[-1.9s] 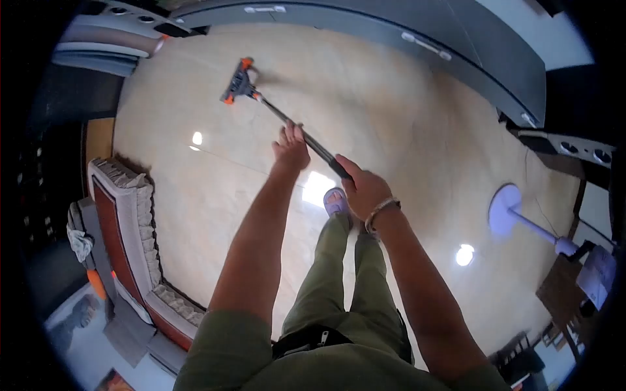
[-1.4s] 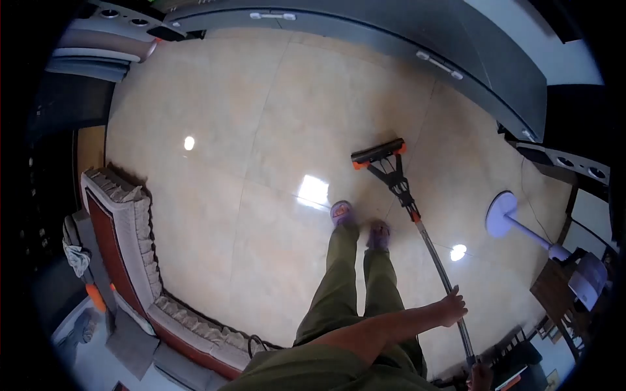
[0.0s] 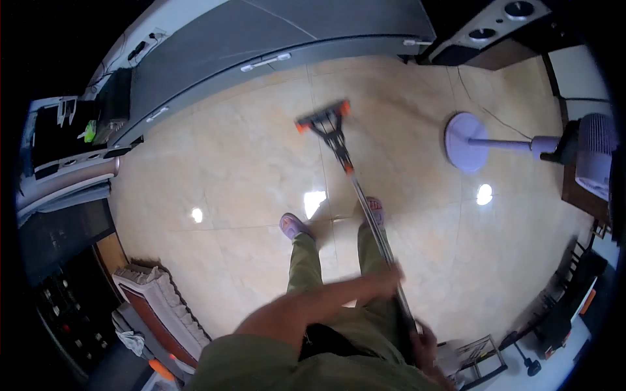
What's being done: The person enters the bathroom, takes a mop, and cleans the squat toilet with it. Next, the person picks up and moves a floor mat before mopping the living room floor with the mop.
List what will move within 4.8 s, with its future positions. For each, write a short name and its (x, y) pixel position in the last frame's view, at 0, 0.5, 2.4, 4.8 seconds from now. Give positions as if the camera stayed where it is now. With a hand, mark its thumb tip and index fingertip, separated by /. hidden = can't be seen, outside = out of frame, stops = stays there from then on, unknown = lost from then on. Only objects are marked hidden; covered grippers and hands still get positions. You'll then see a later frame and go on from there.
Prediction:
sponge mop with gray and orange head: (360, 194) (392, 243) (405, 263) (365, 308)
left hand: (392, 288)/(393, 279) (409, 329)/(417, 317) (442, 329)/(447, 321) (437, 327)/(439, 319)
right hand: (413, 331)/(416, 319) (426, 371)/(425, 371) (477, 361)/(475, 358) (430, 382)/(436, 371)

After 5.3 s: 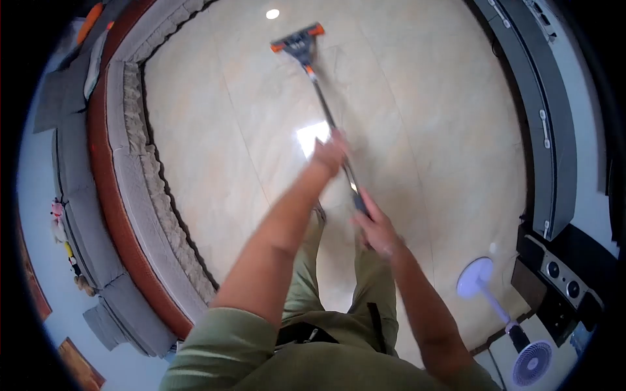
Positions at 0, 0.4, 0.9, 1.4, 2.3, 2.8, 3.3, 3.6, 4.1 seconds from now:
sponge mop with gray and orange head: (323, 104) (373, 219) (329, 183) (310, 223) (258, 278) (226, 259) (246, 270) (255, 319) (122, 213)
left hand: (341, 164)/(349, 149) (411, 293)/(409, 293) (369, 261)/(370, 257) (342, 299)/(350, 293) (300, 330)/(303, 328) (261, 310)/(261, 307) (272, 319)/(273, 313) (278, 366)/(280, 364) (145, 275)/(156, 270)
right hand: (364, 221)/(367, 199) (425, 343)/(422, 349) (392, 318)/(391, 317) (351, 365)/(351, 369) (300, 376)/(305, 365) (258, 360)/(264, 351) (275, 366)/(278, 359) outside (149, 267)/(154, 268)

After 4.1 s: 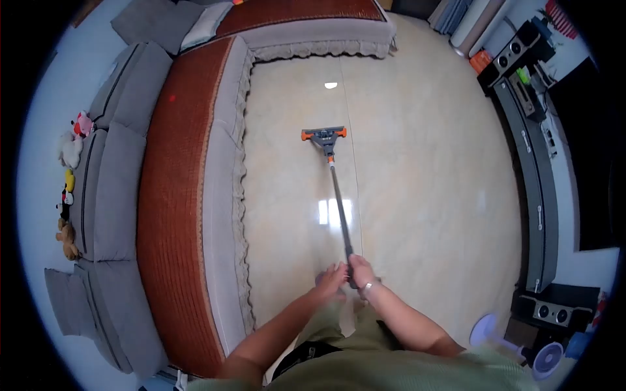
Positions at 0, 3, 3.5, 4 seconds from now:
sponge mop with gray and orange head: (335, 186) (341, 46) (292, 121) (275, 74)
left hand: (342, 265)/(342, 266) (322, 49)/(322, 56) (268, 131)/(273, 135) (286, 91)/(289, 96)
right hand: (352, 257)/(348, 261) (345, 70)/(345, 72) (287, 158)/(294, 159) (285, 107)/(287, 109)

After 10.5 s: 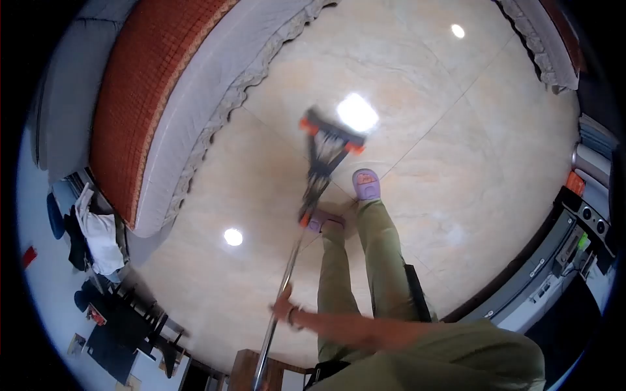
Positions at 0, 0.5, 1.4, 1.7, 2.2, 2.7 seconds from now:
sponge mop with gray and orange head: (393, 101) (398, 108) (325, 276) (258, 348) (388, 281) (298, 329)

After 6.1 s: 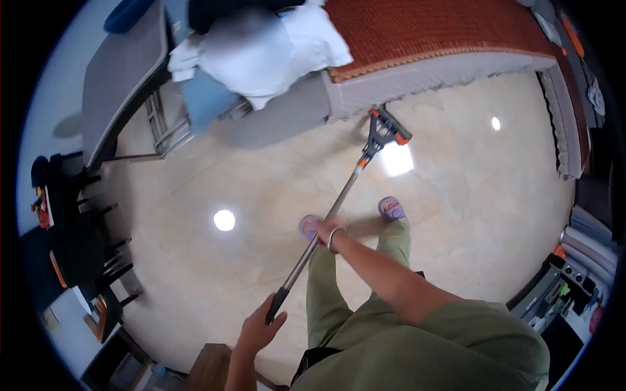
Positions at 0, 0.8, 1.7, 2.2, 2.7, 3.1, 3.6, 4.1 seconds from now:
sponge mop with gray and orange head: (349, 185) (223, 280) (357, 331) (386, 338) (347, 292) (365, 355) (353, 376) (396, 342)
left hand: (285, 316)/(272, 296) outside (333, 328)/(350, 315) (380, 374)/(383, 371) (330, 286)/(334, 280) (349, 349)/(357, 347) (326, 388)/(328, 386) (365, 352)/(363, 351)
right hand: (317, 217)/(319, 225) (226, 272)/(229, 278) outside/(354, 377) outside (350, 367)/(356, 355) outside outside outside/(348, 390)

